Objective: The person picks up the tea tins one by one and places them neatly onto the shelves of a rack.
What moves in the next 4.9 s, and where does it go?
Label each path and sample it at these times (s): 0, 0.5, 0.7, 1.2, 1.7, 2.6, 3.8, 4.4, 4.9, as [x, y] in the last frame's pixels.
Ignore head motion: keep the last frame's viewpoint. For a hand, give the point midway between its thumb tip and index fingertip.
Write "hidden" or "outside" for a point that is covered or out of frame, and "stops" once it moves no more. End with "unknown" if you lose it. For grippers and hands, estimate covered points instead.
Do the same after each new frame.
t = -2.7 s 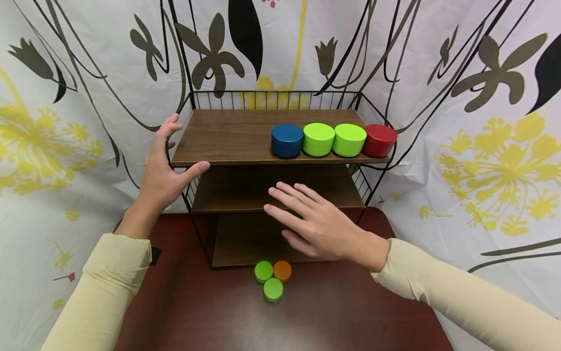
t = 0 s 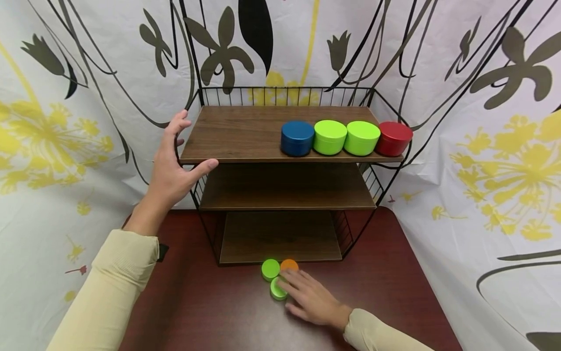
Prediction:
lime green tea tin: [280, 289] [280, 289] [280, 289] [279, 289] [278, 292] [277, 299] [265, 269] [261, 261] [257, 246]
right hand: [286, 294] [284, 296] [284, 295] [284, 293] [279, 297] [278, 302] [271, 268] [269, 261] [261, 251]

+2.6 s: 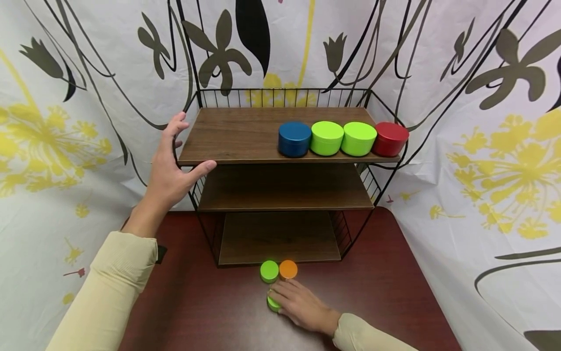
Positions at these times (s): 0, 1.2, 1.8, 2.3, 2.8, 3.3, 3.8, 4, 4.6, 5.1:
lime green tea tin: [276, 299] [264, 269] [260, 260] [256, 246] [254, 225] [251, 208] [250, 185] [251, 174] [252, 149] [260, 141]
right hand: [277, 303] [270, 269] [268, 262] [260, 251] [256, 230] [252, 212] [251, 189] [250, 177] [250, 150] [257, 139]

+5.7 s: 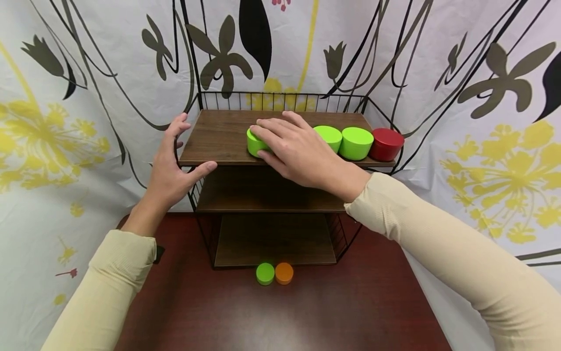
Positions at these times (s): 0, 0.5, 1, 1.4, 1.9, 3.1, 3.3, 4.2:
right hand: [260, 142] [258, 140] [259, 179] [262, 207] [261, 248] [280, 273] [281, 275] [286, 280]

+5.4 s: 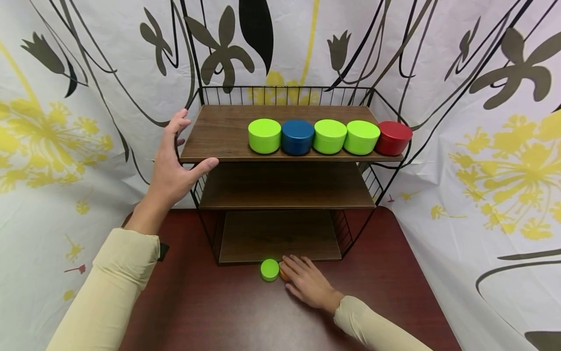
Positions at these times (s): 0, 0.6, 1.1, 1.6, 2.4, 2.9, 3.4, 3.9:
orange tea tin: [288, 270] [288, 270] [287, 271] [287, 274] [279, 279] [275, 278] [271, 272] [268, 267]
right hand: [288, 275] [288, 273] [286, 273] [287, 276] [279, 282] [275, 280] [270, 273] [267, 270]

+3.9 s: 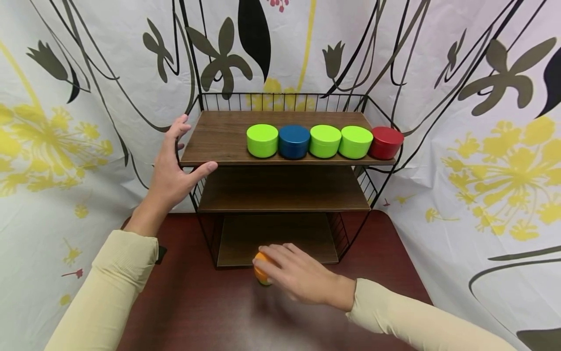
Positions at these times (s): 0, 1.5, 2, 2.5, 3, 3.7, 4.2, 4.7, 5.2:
orange tea tin: [266, 266] [248, 219] [236, 195] [227, 160] [226, 143] [230, 141] stops
right hand: [265, 271] [247, 225] [236, 200] [225, 163] [221, 144] [225, 141] [226, 140] [229, 139] [233, 166]

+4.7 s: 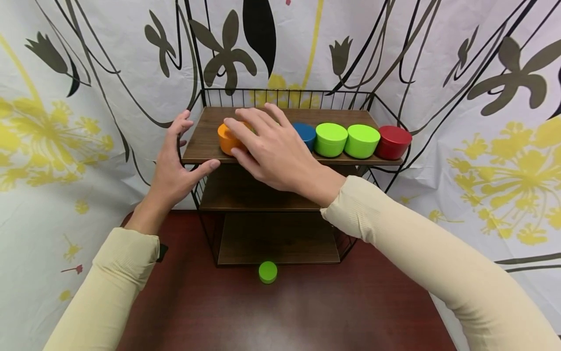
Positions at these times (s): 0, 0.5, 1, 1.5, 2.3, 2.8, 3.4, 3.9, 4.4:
right hand: [233, 136] [236, 164] [237, 213] [240, 244] [248, 272] [253, 281] [261, 279] [267, 274] [267, 274]

